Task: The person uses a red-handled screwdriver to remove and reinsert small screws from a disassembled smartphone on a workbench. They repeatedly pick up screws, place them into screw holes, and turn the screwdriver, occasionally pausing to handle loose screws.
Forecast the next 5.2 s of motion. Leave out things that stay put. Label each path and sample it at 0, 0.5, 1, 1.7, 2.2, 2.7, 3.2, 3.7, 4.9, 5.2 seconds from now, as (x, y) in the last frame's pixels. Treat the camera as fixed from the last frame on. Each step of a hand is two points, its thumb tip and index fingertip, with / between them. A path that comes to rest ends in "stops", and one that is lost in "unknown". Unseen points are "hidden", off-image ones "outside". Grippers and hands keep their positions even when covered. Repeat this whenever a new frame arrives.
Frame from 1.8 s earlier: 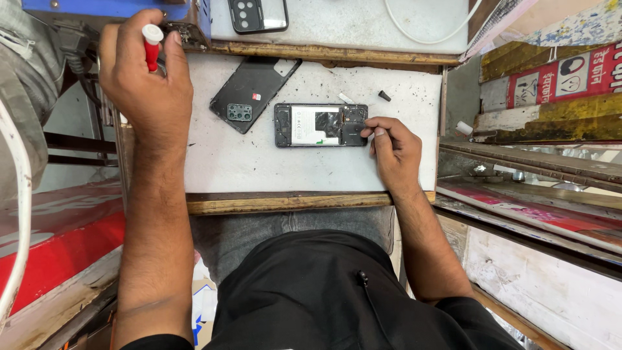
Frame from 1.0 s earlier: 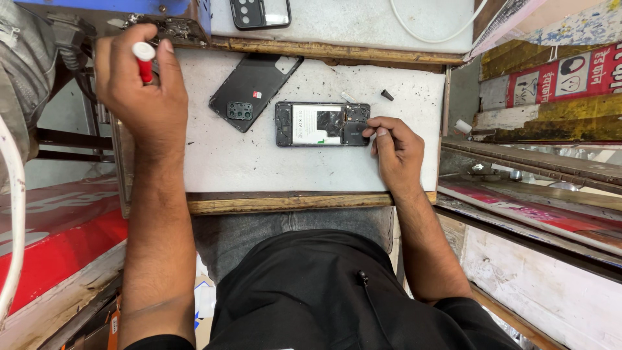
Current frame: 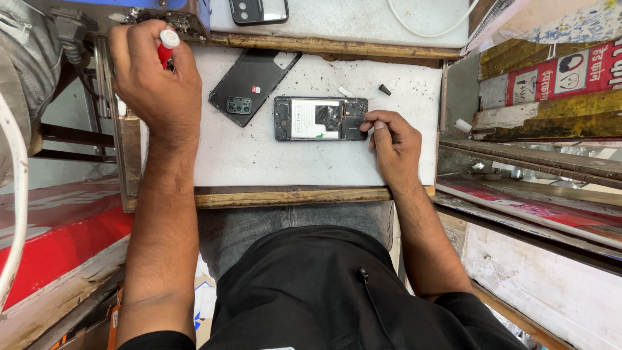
red-handled screwdriver with white cap: (166, 52) (267, 159) (233, 132) (270, 112) (328, 85) (331, 87) hidden hidden (232, 83) (121, 99)
left hand: (162, 20)/(163, 16) (272, 165)/(270, 150) (247, 136)/(217, 101) (285, 118)/(254, 78) (347, 92)/(326, 48) (348, 94)/(328, 50) (365, 119)/(386, 93) (369, 122)/(402, 105) (246, 91)/(208, 50) (139, 104)/(132, 96)
right hand: (377, 122)/(368, 115) (379, 124)/(368, 117) (417, 120)/(407, 114) (406, 119)/(396, 113) (404, 120)/(394, 114) (404, 121)/(392, 115) (404, 120)/(394, 114) (404, 121)/(394, 113) (396, 122)/(389, 113) (385, 117)/(379, 109)

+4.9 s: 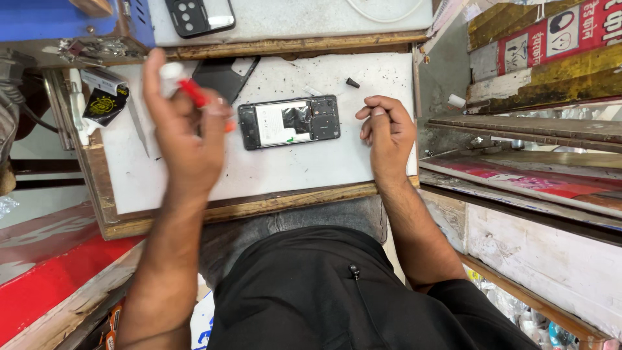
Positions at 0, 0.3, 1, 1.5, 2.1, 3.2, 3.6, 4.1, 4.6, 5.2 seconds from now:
red-handled screwdriver with white cap: (196, 95) (88, 125) (98, 81) (107, 73) (116, 67) (107, 59) (95, 60) (70, 72) (56, 77) (51, 72)
left hand: (214, 101)/(165, 65) (109, 127)/(99, 121) (116, 64)/(107, 55) (123, 56)/(110, 47) (133, 47)/(107, 33) (127, 49)/(116, 40) (125, 45)/(108, 41) (84, 50)/(76, 38) (82, 63)/(64, 48) (85, 51)/(68, 42)
right hand: (377, 111)/(368, 103) (365, 108)/(358, 99) stops

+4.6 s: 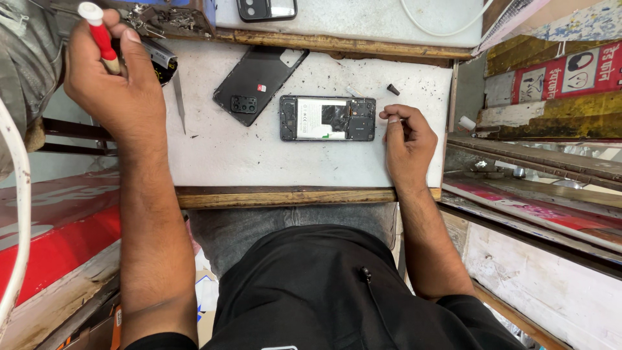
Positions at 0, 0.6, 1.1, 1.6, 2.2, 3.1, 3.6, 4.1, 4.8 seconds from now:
red-handled screwdriver with white cap: (103, 41) (99, 35) (114, 34) (116, 35) (220, 128) (218, 151) (197, 153) (242, 153) (253, 165)
small magnet covered in screws: (133, 17) (133, 17) (140, 27) (156, 28) (253, 140) (248, 145) (232, 142) (283, 155) (299, 168)
small flat metal blade: hidden hidden (137, 21) (148, 24) hidden hidden (172, 25) (166, 26) (166, 26)
left hand: (129, 31)/(116, 13) (134, 20)/(120, 9) (141, 20)/(129, 14) (152, 24)/(147, 13) (245, 140)/(257, 130) (252, 155)/(250, 139) (233, 152)/(227, 134) (275, 159)/(277, 140) (290, 171)/(291, 156)
right hand: (393, 117)/(387, 110) (393, 117)/(387, 110) (392, 116)/(387, 111) (392, 115)/(386, 109) (356, 146)/(346, 142) (271, 109)/(266, 105) (191, 19)/(192, 0) (299, 164)/(294, 148) (310, 176)/(313, 167)

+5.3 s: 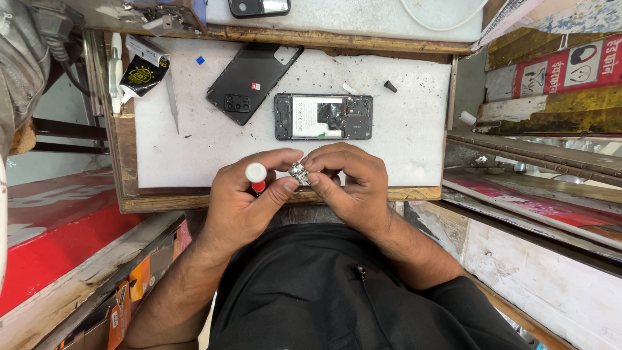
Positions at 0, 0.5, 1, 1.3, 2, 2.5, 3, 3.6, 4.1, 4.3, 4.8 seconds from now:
red-handled screwdriver with white cap: (258, 182) (256, 190) (260, 184) (260, 184) (265, 157) (253, 151) (256, 155) (253, 167) (250, 178) (250, 181) (256, 179)
small magnet covered in screws: (298, 173) (300, 178) (299, 173) (295, 173) (294, 152) (282, 143) (290, 148) (289, 160) (290, 166) (294, 169) (293, 163)
left hand: (294, 182)/(296, 156) (297, 185)/(296, 166) (297, 181)/(299, 162) (297, 181)/(296, 161) (293, 164)/(294, 144) (283, 153)/(281, 135) (291, 159)/(288, 140) (294, 169)/(288, 148) (294, 175)/(287, 154) (295, 179)/(289, 163) (296, 173)/(288, 155)
right hand: (310, 176)/(311, 169) (309, 181)/(311, 168) (312, 176)/(313, 168) (307, 174)/(308, 166) (311, 149)/(308, 148) (305, 163)/(307, 152) (298, 153)/(298, 138) (296, 165)/(298, 154) (300, 168)/(300, 161) (301, 170)/(301, 162) (304, 166)/(304, 155)

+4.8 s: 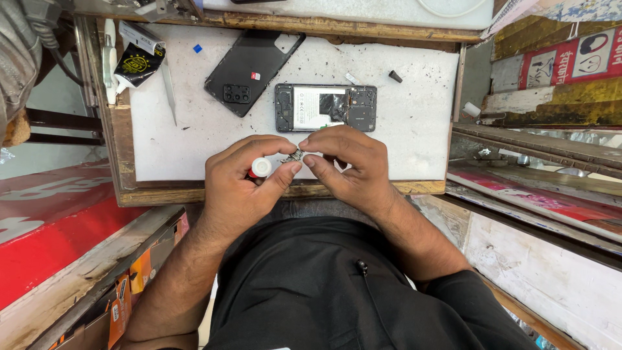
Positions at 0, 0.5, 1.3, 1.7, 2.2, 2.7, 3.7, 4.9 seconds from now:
red-handled screwdriver with white cap: (257, 172) (264, 175) (272, 188) (278, 188) (274, 181) (267, 175) (254, 173) (255, 168)
left hand: (297, 166)/(289, 147) (297, 165)/(291, 147) (293, 166)/(289, 155) (293, 163)/(290, 154) (289, 167)/(289, 154) (293, 159)/(287, 125) (293, 161)/(294, 146) (297, 162)/(294, 147)

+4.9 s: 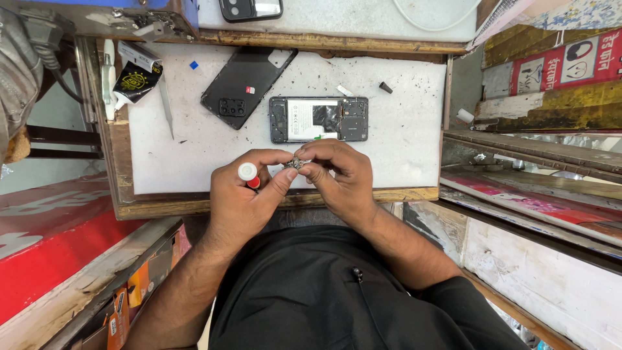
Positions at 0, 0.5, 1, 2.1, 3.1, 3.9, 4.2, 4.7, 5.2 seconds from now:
red-handled screwdriver with white cap: (252, 179) (249, 170) (228, 180) (260, 143) (261, 147) (280, 178) (286, 181) (272, 163) (275, 169)
small magnet covered in screws: (296, 163) (304, 156) (303, 157) (291, 155) (303, 149) (307, 154) (305, 152) stops
left hand: (292, 172)/(290, 157) (273, 164)/(276, 148) (258, 171)/(261, 174) (287, 164)/(288, 157) (292, 162)/(294, 156) (295, 170)/(298, 148) (296, 163)/(293, 152) (294, 159)/(292, 147) (295, 160)/(294, 144)
right hand: (301, 167)/(302, 155) (314, 161)/(310, 146) (312, 164)/(312, 151) (300, 160)/(298, 154) (313, 151)/(309, 138) (315, 155)/(307, 145) (310, 158)/(308, 143) (311, 152)/(305, 144) (312, 151)/(307, 140)

